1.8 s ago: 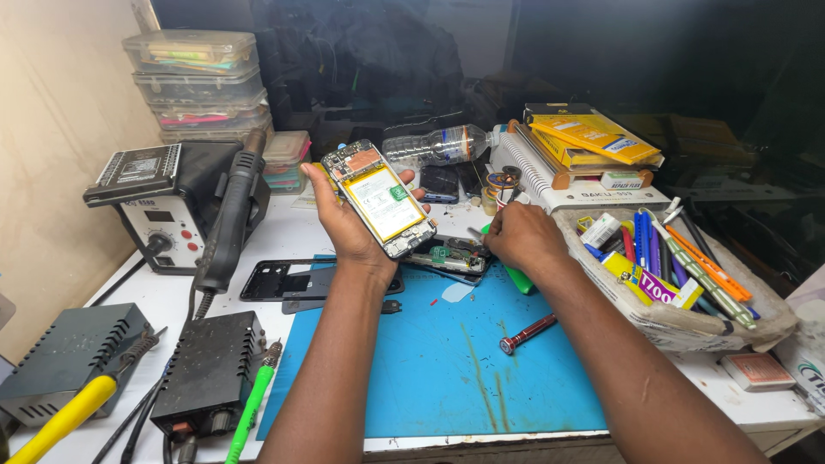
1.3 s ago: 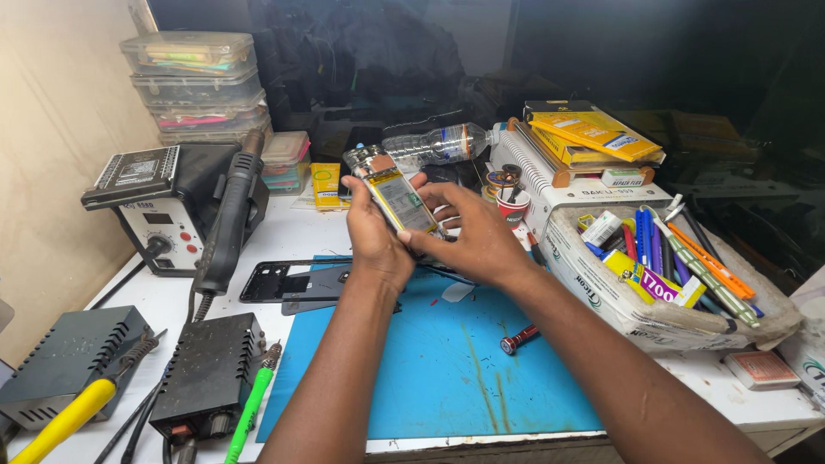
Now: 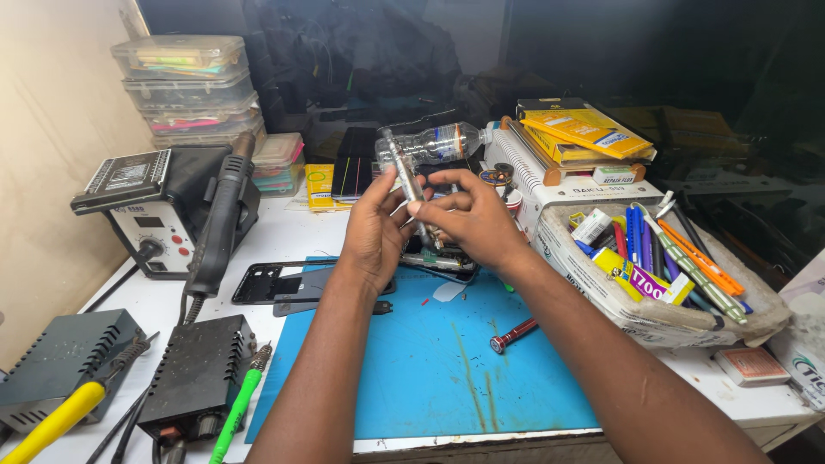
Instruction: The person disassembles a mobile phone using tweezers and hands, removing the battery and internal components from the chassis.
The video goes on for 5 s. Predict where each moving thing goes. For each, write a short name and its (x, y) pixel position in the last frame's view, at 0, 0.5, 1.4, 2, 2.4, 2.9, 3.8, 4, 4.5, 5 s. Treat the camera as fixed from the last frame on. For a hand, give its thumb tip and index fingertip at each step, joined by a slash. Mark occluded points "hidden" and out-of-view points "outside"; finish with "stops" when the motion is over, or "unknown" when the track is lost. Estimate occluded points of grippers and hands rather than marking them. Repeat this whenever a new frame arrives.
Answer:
silver phone chassis with black pad: (406, 184) (414, 190) (419, 207) (421, 210) (427, 213) (429, 206) (464, 151) (476, 141) (482, 139) (503, 130)
yellow-backed screen panel: hidden hidden (403, 211) (407, 216) (409, 230) (391, 225) (334, 204) (332, 201) (348, 213) (348, 218)
left hand: (386, 170)/(407, 167) (407, 184)/(384, 159) (408, 190)/(365, 152) (399, 187)/(356, 169) (387, 193)/(407, 203) (374, 207)/(383, 207) (269, 180)/(320, 165) (264, 175)/(320, 157) (319, 181)/(334, 184) (331, 207)/(314, 215)
right hand: (417, 208)/(427, 181) (427, 201)/(432, 185) (431, 210)/(434, 188) (433, 203)/(432, 195) (435, 194)/(435, 216) (439, 187)/(436, 207) (504, 143)/(444, 146) (524, 136)/(460, 135) (534, 138)/(469, 130) (549, 134)/(488, 126)

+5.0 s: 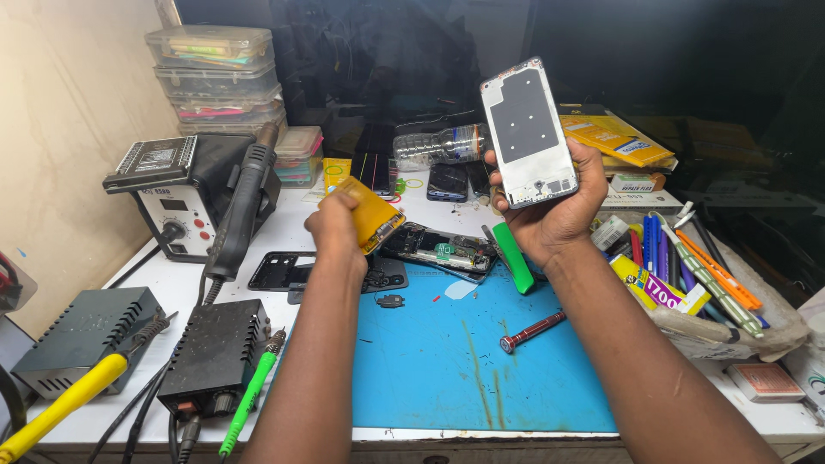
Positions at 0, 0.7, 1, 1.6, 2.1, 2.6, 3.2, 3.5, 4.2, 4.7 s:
silver phone chassis with black pad: (528, 133) (526, 135) (519, 135) (535, 88) (615, 70) (629, 78) (602, 90) (575, 100) (503, 145) (443, 178)
yellow-backed screen panel: (366, 213) (366, 210) (388, 203) (527, 156) (645, 116) (513, 151) (369, 188) (356, 198) (342, 201) (342, 201)
flat yellow packaging sleeve: (616, 139) (616, 139) (616, 139) (616, 139) (616, 139) (523, 165) (394, 200) (377, 205) (340, 202) (340, 202)
left hand: (351, 201)/(332, 209) (350, 199)/(336, 198) (377, 198)/(374, 194) (499, 143)/(502, 141) (587, 109)/(584, 110) (591, 65)/(582, 66) (350, 193)/(326, 206) (342, 205)/(314, 217) (361, 147)/(348, 188) (375, 144)/(445, 130)
right hand: (575, 138)/(512, 128) (571, 138)/(512, 130) (567, 129)/(504, 125) (632, 95)/(522, 84) (698, 78)/(599, 62) (704, 86)/(615, 73) (667, 92)/(580, 81) (636, 101)/(554, 93) (546, 136)/(484, 137) (482, 165)/(435, 174)

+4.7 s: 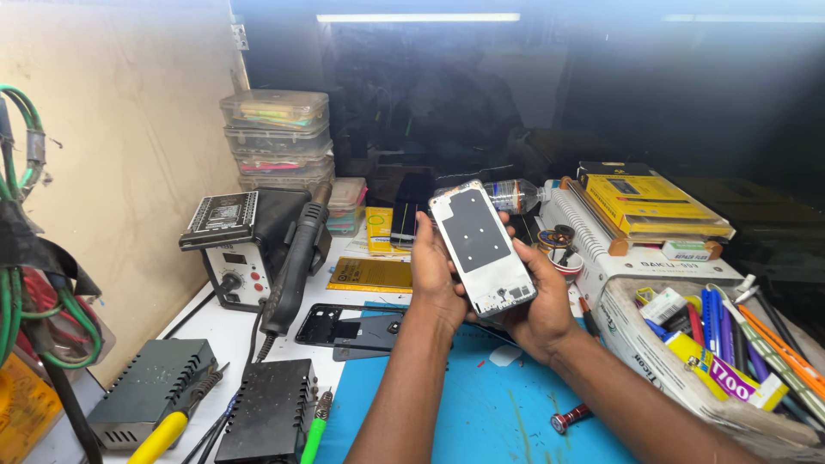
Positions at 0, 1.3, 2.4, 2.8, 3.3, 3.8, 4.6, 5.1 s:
silver phone chassis with black pad: (481, 249) (331, 222) (327, 228) (458, 258) (493, 269) (491, 278) (485, 284) (482, 286)
left hand: (416, 213)/(484, 201) (258, 226)/(316, 168) (250, 231)/(315, 183) (475, 217)/(480, 233) (519, 242)/(518, 235) (519, 252)/(518, 246) (510, 262)/(507, 253) (503, 260)/(502, 256)
right hand: (522, 240)/(473, 244) (446, 320)/(441, 309) (395, 309)/(400, 304) (535, 237)/(522, 247) (527, 248)/(524, 251) (531, 256)/(534, 256) (522, 263)/(524, 257) (515, 272)/(517, 262)

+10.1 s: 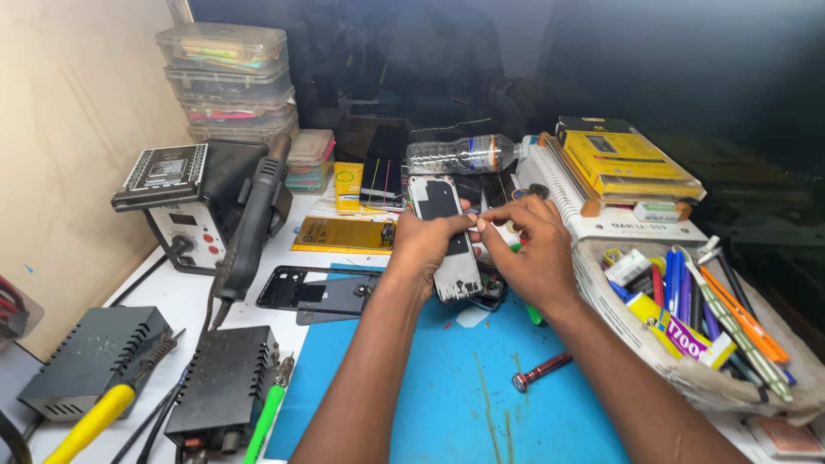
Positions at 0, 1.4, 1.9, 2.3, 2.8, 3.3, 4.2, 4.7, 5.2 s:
silver phone chassis with black pad: (446, 238) (434, 285) (447, 280) stops
left hand: (473, 220)/(467, 205) (443, 221)/(469, 252) (386, 215)/(480, 239) (393, 220)/(480, 245) (441, 224)/(414, 187) (444, 231)/(446, 234) (441, 231)/(443, 233) (435, 231)/(433, 229) (438, 239)/(435, 237)
right hand: (484, 225)/(487, 217) (511, 204)/(513, 198) (481, 221)/(485, 204) (480, 224)/(482, 204) (474, 230)/(476, 211) (459, 243)/(459, 223) (474, 229)/(465, 225) (468, 236)/(460, 230) (467, 239)/(459, 232)

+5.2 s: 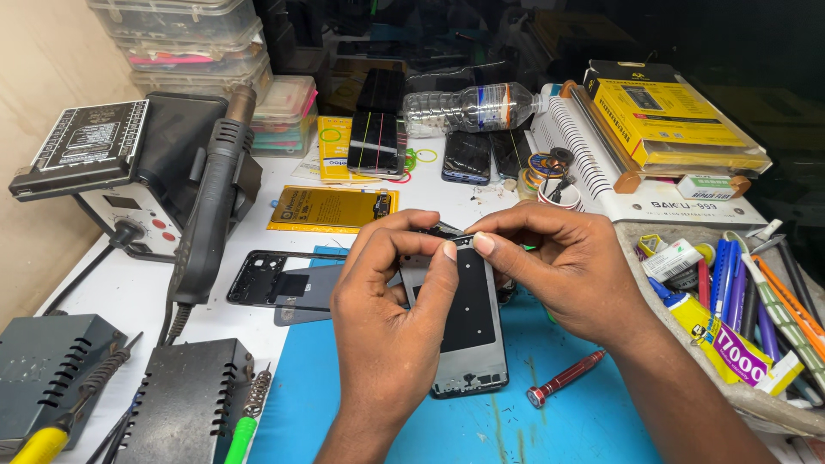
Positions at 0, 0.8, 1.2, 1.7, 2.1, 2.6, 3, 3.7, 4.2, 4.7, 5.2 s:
silver phone chassis with black pad: (462, 316) (464, 314) (471, 315) (471, 316) (466, 318) (466, 325) (465, 325) (464, 324) (477, 327) (472, 334) (449, 309)
left hand: (449, 255)/(444, 251) (448, 256)/(445, 251) (460, 256)/(445, 253) (457, 257)/(446, 254) (432, 246)/(434, 228) (447, 249)/(446, 237) (446, 249)/(444, 236) (446, 251)/(444, 238) (445, 257)/(432, 218) (434, 251)/(419, 222) (397, 240)/(372, 212)
right hand: (486, 247)/(474, 235) (487, 248)/(479, 236) (480, 248)/(482, 239) (471, 251)/(477, 240) (473, 246)/(481, 240) (472, 249)/(479, 243) (472, 249)/(480, 241) (472, 250)/(479, 240) (480, 237)/(484, 234) (476, 232)/(469, 235) (454, 287)/(458, 299)

